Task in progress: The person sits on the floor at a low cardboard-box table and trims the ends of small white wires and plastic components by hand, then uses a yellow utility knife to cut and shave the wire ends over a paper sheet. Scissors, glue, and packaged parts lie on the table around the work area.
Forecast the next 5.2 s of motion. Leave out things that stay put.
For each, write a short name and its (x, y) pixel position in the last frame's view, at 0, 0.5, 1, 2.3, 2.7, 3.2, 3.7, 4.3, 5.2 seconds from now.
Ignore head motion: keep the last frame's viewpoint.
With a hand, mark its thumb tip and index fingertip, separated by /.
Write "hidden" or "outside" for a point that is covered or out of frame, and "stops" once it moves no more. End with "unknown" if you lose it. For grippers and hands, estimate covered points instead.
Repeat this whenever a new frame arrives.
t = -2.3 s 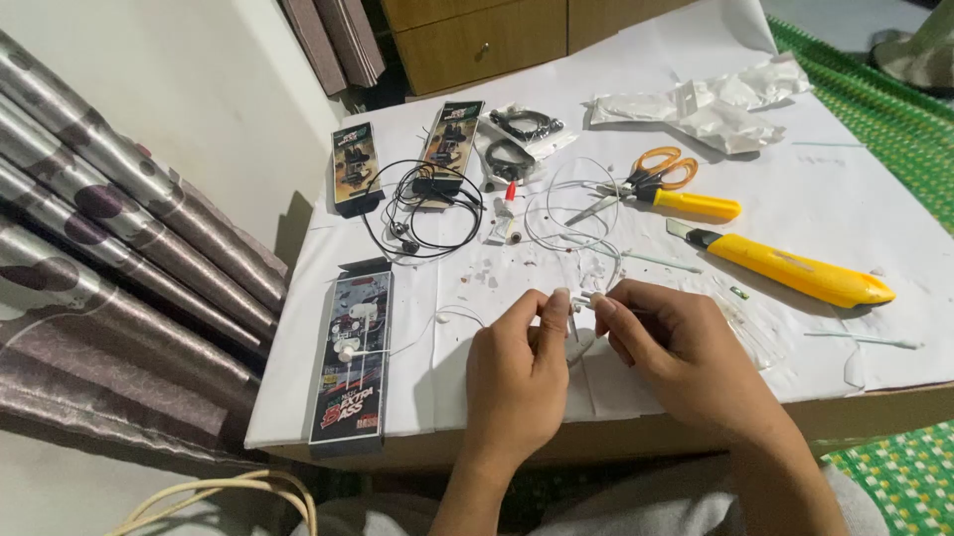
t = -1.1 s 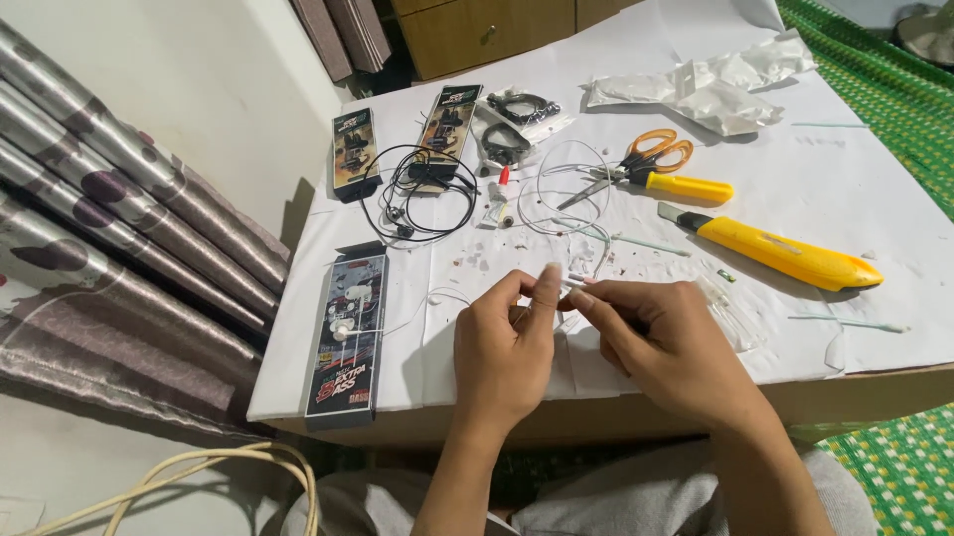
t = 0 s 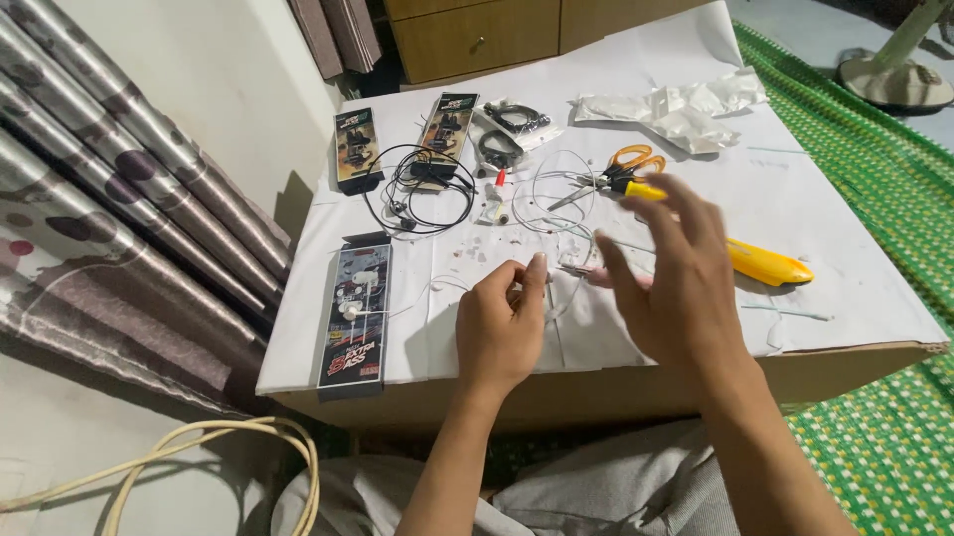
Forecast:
left hand: (544, 256)/(546, 301) (533, 268)/(538, 304) (523, 265)/(529, 302) (518, 269)/(535, 307) (519, 269)/(535, 306) (516, 265)/(534, 303) (513, 266)/(532, 305) (513, 264)/(530, 302) (520, 268)/(531, 307)

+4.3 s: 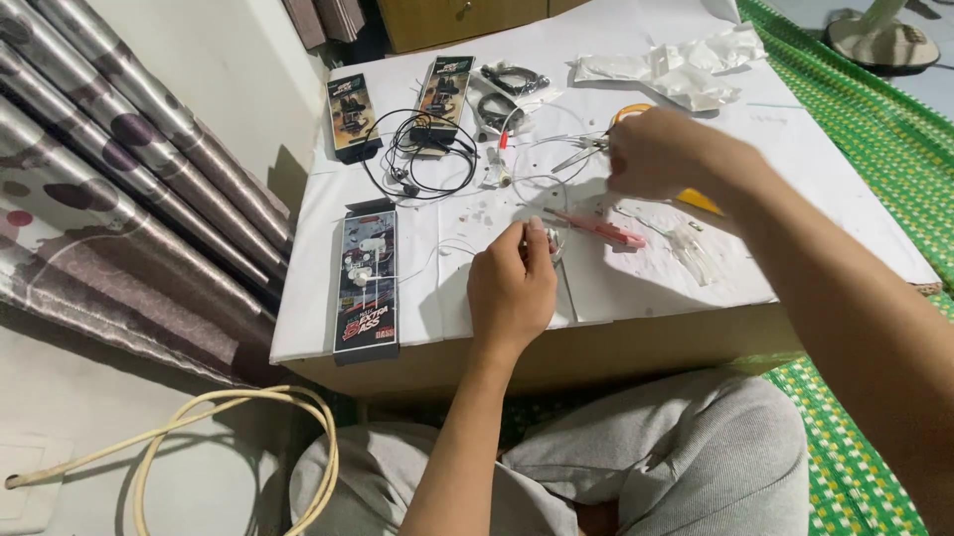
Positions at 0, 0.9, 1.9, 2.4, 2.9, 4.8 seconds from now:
right hand: (615, 182)/(628, 181) (597, 246)/(585, 240) (642, 200)/(623, 223) unknown

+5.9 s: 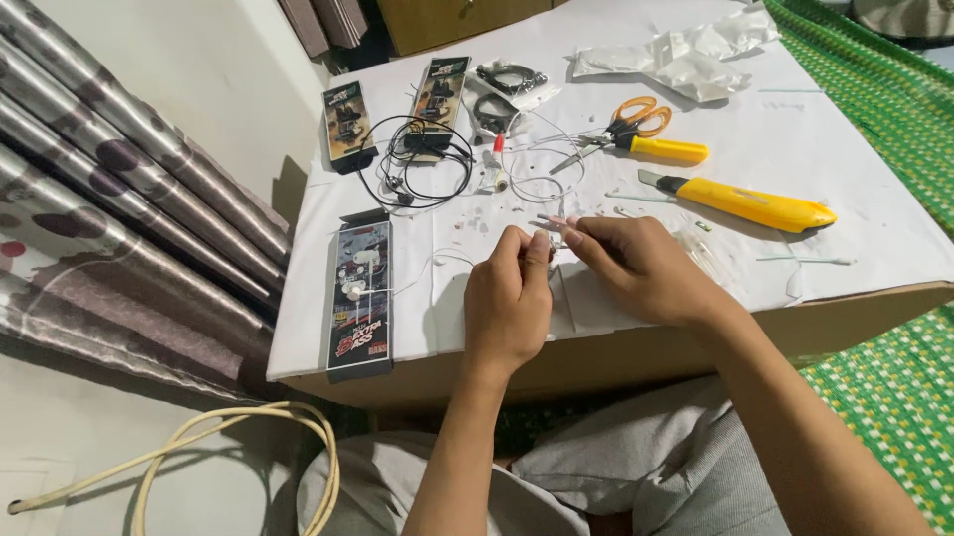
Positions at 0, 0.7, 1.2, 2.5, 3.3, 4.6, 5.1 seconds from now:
white wired earphones: (555, 238) (556, 240) (556, 241) (554, 240) (556, 243) (489, 241) (475, 246)
left hand: (539, 232)/(544, 267) (544, 237)/(543, 270) (544, 235)/(545, 266) (537, 249)/(553, 261) (542, 253)/(558, 265) (480, 257)/(481, 250) (476, 268)/(464, 258)
right hand: (569, 236)/(597, 279) (575, 237)/(579, 260) (576, 241)/(574, 261) (586, 231)/(584, 261) (580, 243)/(579, 245) (678, 215)/(689, 187) (597, 241)/(594, 209)

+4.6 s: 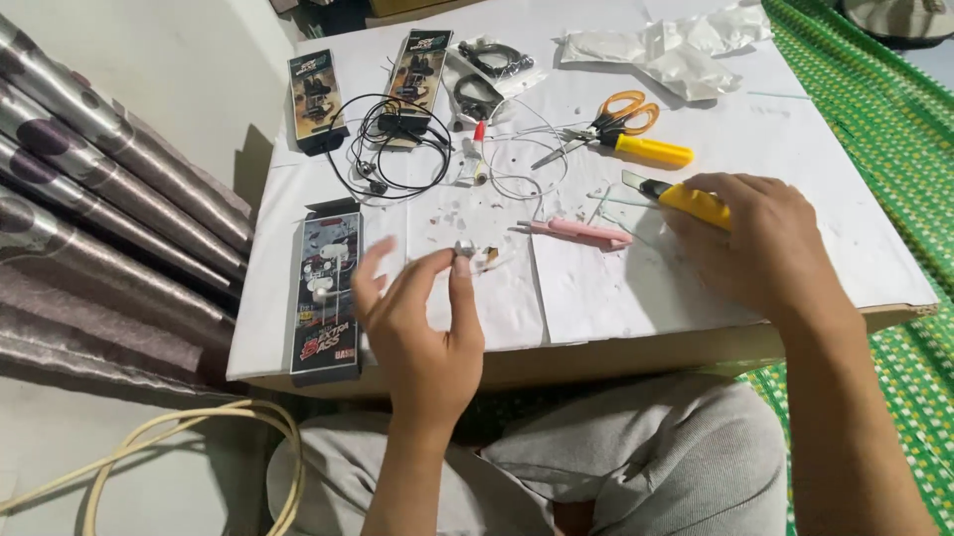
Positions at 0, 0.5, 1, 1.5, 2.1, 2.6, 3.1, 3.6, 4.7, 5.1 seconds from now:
white wired earphones: (477, 253) (461, 256) (486, 241) (498, 236) (507, 246) (508, 244) (516, 255) (530, 256) (525, 261) (521, 261)
pink craft knife: (581, 231) (581, 231) (556, 229) (568, 254) (571, 265) (566, 255) (562, 270) (562, 271) (551, 272) (547, 271)
left hand: (466, 271)/(468, 262) (462, 281)/(448, 269) (496, 262)/(486, 233) (501, 259)/(498, 219) (507, 267)/(511, 241) (503, 253)/(513, 243) (513, 265)/(523, 268) (516, 271)/(535, 261) (509, 286)/(539, 293) (509, 284)/(537, 292)
right hand: (677, 223)/(690, 192) (591, 249)/(589, 214) (590, 245)/(582, 228) (560, 259)/(561, 251) (556, 269)/(561, 259) (564, 251)/(567, 249) (568, 265)/(567, 261) (567, 268)/(559, 271) (560, 270)/(548, 251) (566, 269)/(553, 252)

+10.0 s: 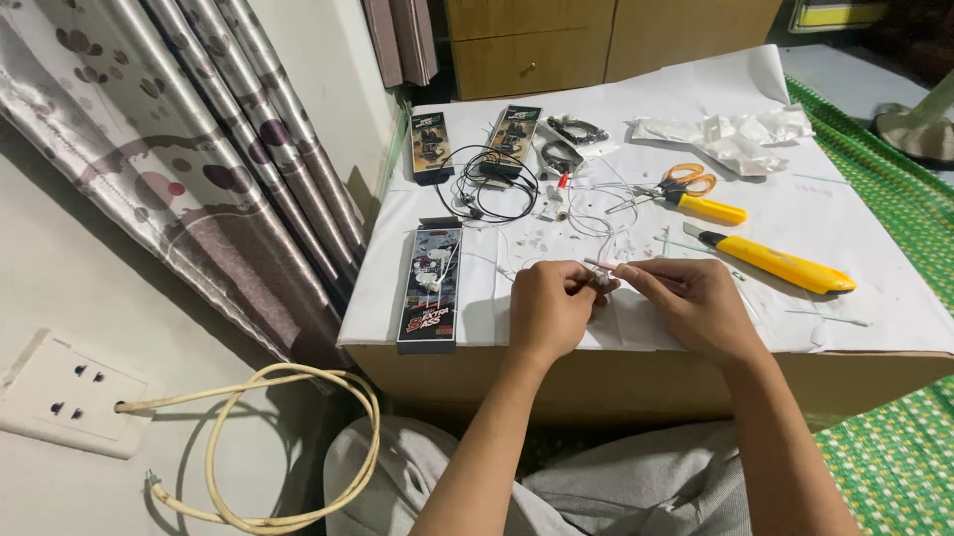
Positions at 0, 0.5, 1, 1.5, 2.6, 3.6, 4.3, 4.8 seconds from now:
left hand: (590, 292)/(598, 284) (592, 292)/(597, 283) (596, 291)/(596, 291) (592, 292)/(596, 292) (612, 281)/(606, 305) stops

